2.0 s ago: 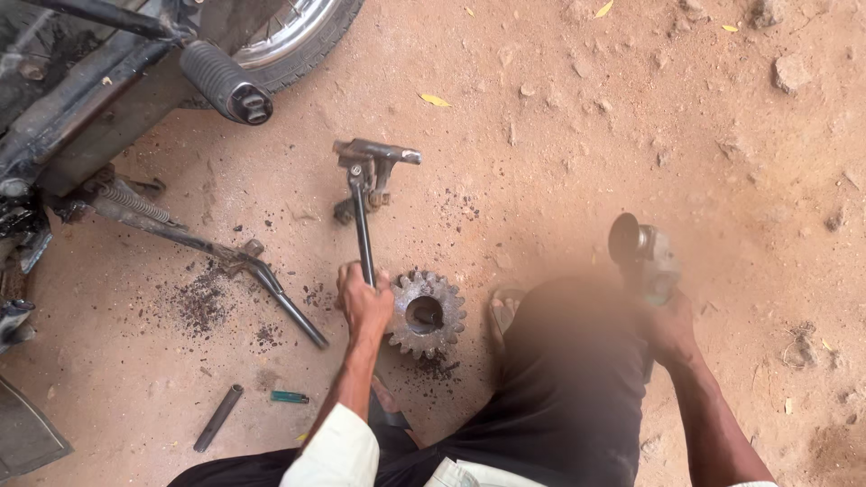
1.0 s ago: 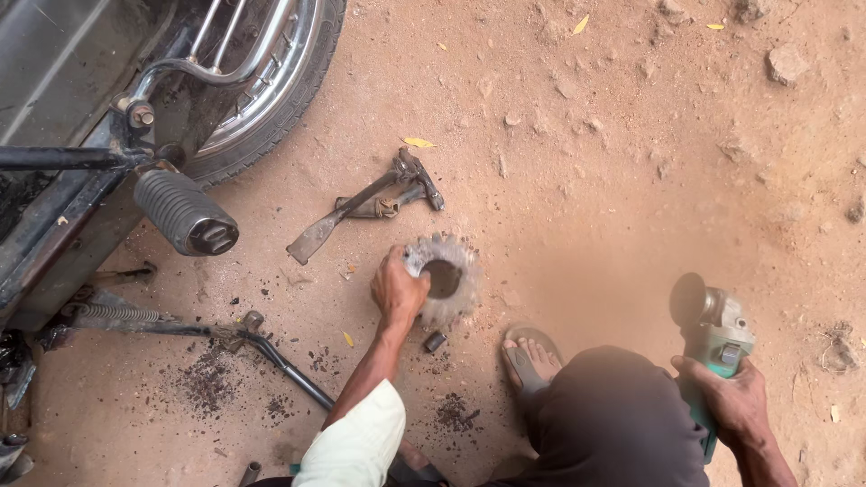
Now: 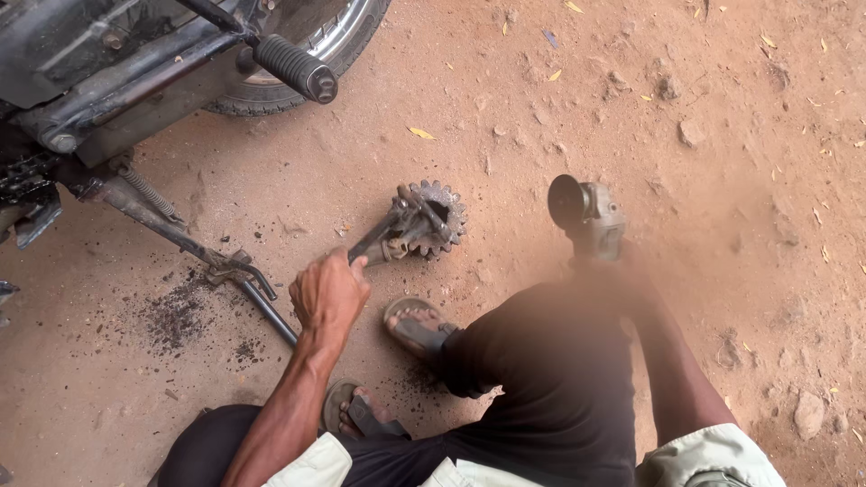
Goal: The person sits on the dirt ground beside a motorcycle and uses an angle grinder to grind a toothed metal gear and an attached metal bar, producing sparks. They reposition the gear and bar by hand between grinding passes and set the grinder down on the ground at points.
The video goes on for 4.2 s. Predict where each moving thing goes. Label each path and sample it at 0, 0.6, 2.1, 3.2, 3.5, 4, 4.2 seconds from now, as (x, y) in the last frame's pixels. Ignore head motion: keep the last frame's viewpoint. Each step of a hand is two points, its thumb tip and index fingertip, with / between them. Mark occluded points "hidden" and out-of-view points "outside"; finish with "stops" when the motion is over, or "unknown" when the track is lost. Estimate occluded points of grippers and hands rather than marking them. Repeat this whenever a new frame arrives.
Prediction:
green angle grinder: (598, 233) (492, 232) (482, 225) (481, 216) (478, 211) (475, 206) (474, 205)
left hand: (359, 263)/(347, 270) (364, 279)/(351, 257) (369, 279)/(365, 250) (381, 280)/(370, 253) stops
right hand: (576, 262)/(583, 254) (482, 251)/(493, 239) (469, 250)/(478, 236) (471, 238)/(476, 223) (466, 233)/(476, 211) stops

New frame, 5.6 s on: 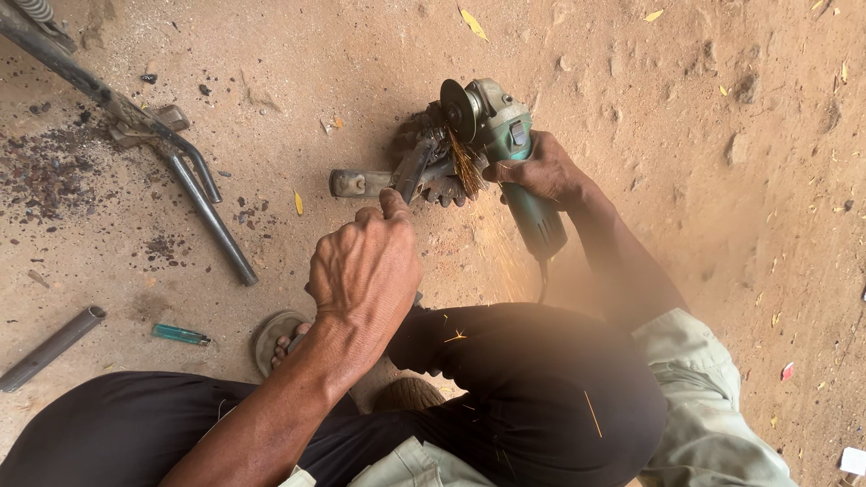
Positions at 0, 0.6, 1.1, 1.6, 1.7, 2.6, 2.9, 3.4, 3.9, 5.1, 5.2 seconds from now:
green angle grinder: (510, 146) (507, 139) (511, 140) (513, 142) (513, 143) (520, 178) (516, 166) (512, 150) (518, 183) (510, 144) (510, 143)
right hand: (489, 176)/(494, 156) (488, 172)/(493, 151) (490, 173)/(493, 152) (493, 173)/(497, 157) (494, 174)/(498, 159) (500, 207)/(508, 184) (499, 193)/(507, 170) (495, 179)/(502, 158) (502, 209)/(507, 187) (490, 174)/(496, 153) (493, 173)/(499, 152)

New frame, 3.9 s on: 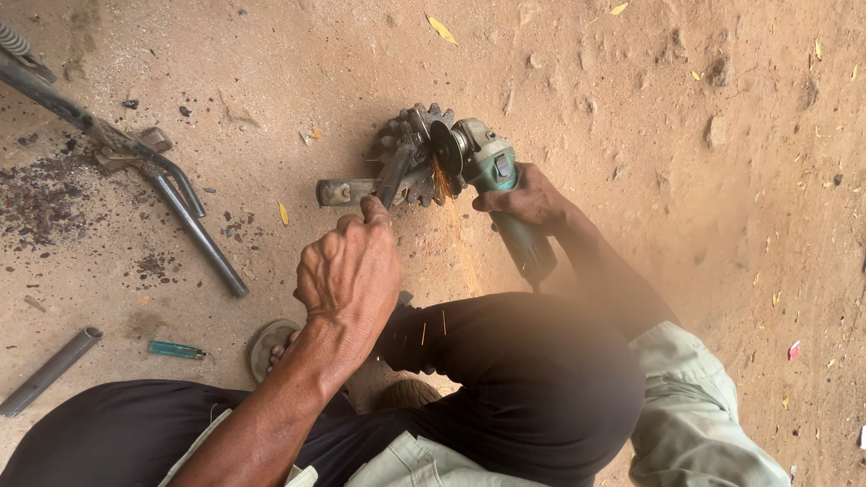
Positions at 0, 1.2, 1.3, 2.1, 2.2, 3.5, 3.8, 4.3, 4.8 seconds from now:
green angle grinder: (495, 179) (484, 141) (483, 140) (487, 146) (487, 150) (494, 173) (490, 161) (488, 160) (485, 154)
right hand: (481, 204)/(486, 184) (466, 171)/(472, 151) (469, 170)/(475, 150) (470, 175)/(474, 159) (472, 178)/(475, 164) (479, 200)/(484, 178) (477, 189)/(481, 171) (475, 188)/(478, 169) (469, 183)/(477, 165)

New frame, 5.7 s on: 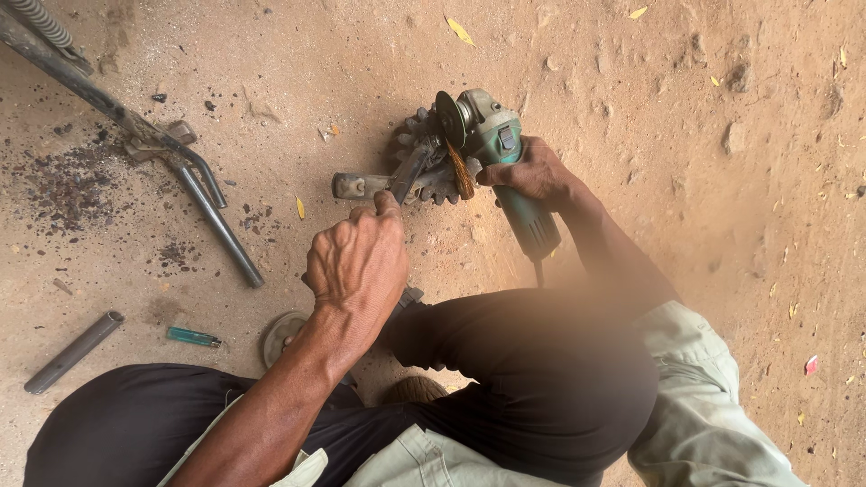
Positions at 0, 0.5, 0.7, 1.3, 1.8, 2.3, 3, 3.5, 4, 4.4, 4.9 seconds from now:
green angle grinder: (499, 152) (499, 154) (499, 153) (544, 174) (544, 222) (540, 200) (527, 162) (524, 156) (521, 151) stops
metal kickstand bar with bracket and spring: (403, 176) (403, 176) (404, 176) (384, 171) (386, 162) (402, 155) (393, 155) stops
left hand: (382, 233)/(376, 192) (380, 234)/(376, 194) (382, 232)/(377, 192) (325, 221)/(318, 189) (309, 212)/(312, 179) (329, 145)/(352, 137) (323, 160)/(341, 139) (332, 153)/(344, 139) (332, 148)/(343, 143) (338, 149)/(343, 144) (340, 153)/(342, 149)
right hand: (482, 181)/(491, 165) (480, 180)/(487, 163) (481, 180)/(490, 166) (523, 193)/(539, 174) (520, 243)/(534, 227) (519, 226)/(525, 203) (513, 193)/(511, 169) (514, 190)/(511, 165) (512, 186)/(511, 157) stops

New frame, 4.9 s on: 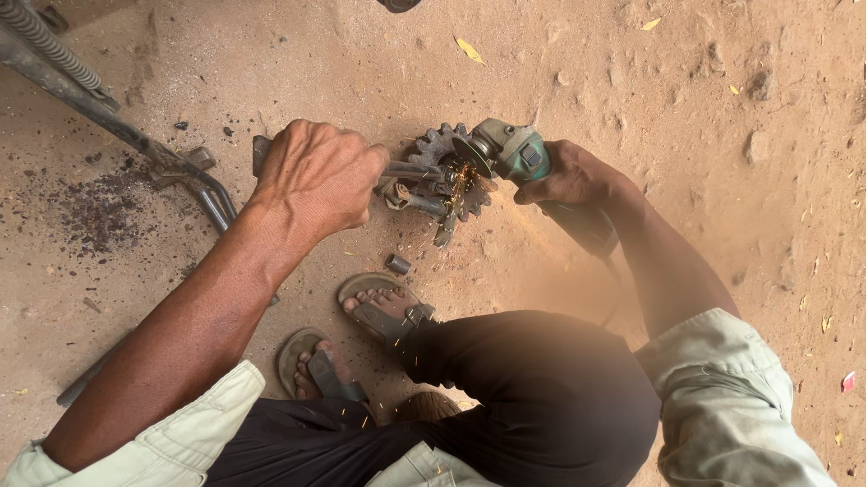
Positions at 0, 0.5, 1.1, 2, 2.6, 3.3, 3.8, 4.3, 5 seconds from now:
green angle grinder: (529, 165) (573, 180) (593, 282) (613, 334) (595, 308) (519, 257) (521, 240) (522, 233) (525, 234)
metal kickstand bar with bracket and spring: (399, 177) (411, 184) (409, 181) (409, 163) (390, 175) stops
left hand: (351, 177)/(353, 173) (356, 189)/(373, 173) (338, 195)/(341, 176) (421, 183)/(394, 136) (361, 201)/(355, 168) (352, 227)/(341, 170) (351, 210)/(346, 167) (356, 219)/(348, 171) (358, 211)/(350, 172)
right hand: (522, 202)/(520, 173) (555, 211)/(554, 183) (573, 295)/(580, 278) (599, 327)/(594, 328) (576, 329)/(575, 320) (506, 275)/(520, 249) (503, 261)/(509, 236) stops

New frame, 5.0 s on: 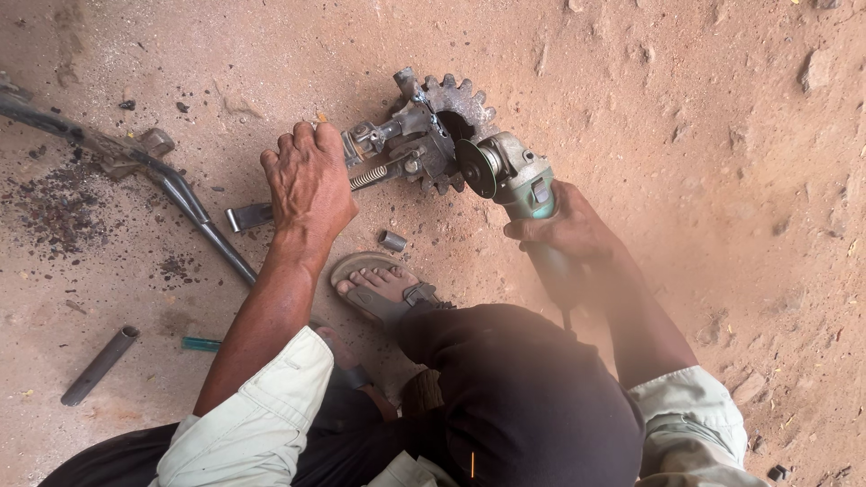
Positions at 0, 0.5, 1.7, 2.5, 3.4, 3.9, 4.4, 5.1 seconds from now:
right hand: (510, 233)/(518, 200) (513, 230)/(520, 201) (508, 214)/(529, 180) (515, 216)/(536, 179) (510, 234)/(523, 205) (510, 233)/(531, 194) (513, 233)/(537, 194) (520, 228)/(525, 202)

